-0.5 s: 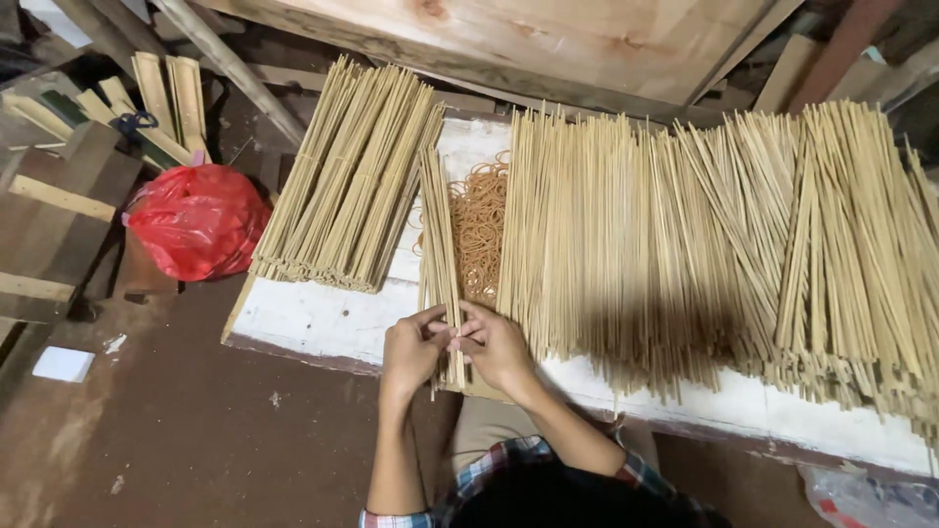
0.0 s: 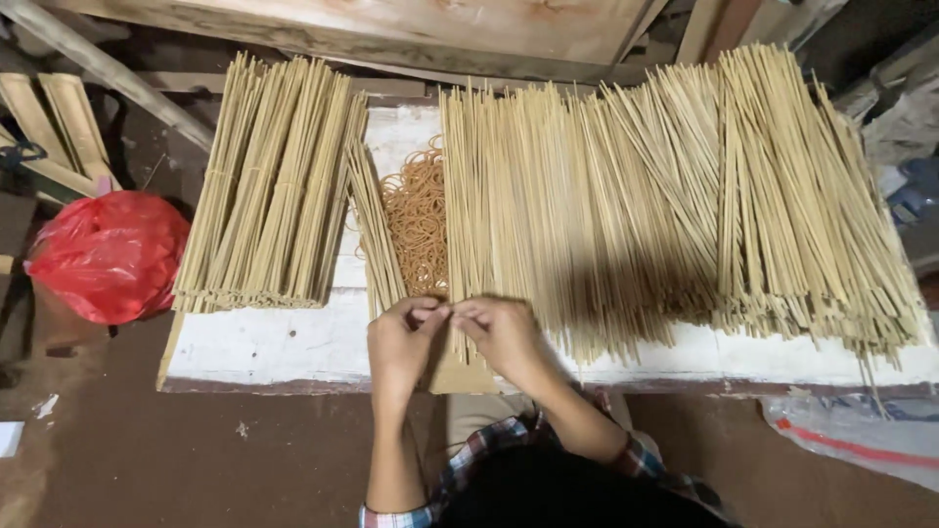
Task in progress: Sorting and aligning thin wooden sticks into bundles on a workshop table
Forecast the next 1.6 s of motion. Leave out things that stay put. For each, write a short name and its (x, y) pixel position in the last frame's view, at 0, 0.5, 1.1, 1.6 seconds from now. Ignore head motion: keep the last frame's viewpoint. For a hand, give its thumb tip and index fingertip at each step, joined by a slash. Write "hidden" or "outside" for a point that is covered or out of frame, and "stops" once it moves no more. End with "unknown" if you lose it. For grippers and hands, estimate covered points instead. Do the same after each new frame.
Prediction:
a few thin wooden sticks: hidden hidden (609, 223) (598, 206)
left hand: (449, 310)/(441, 302) (593, 269)/(597, 267) (613, 273)/(609, 259) (605, 271)/(597, 253)
right hand: (453, 325)/(446, 315) (583, 279)/(601, 282) (606, 273)/(612, 259) (609, 275)/(610, 263)

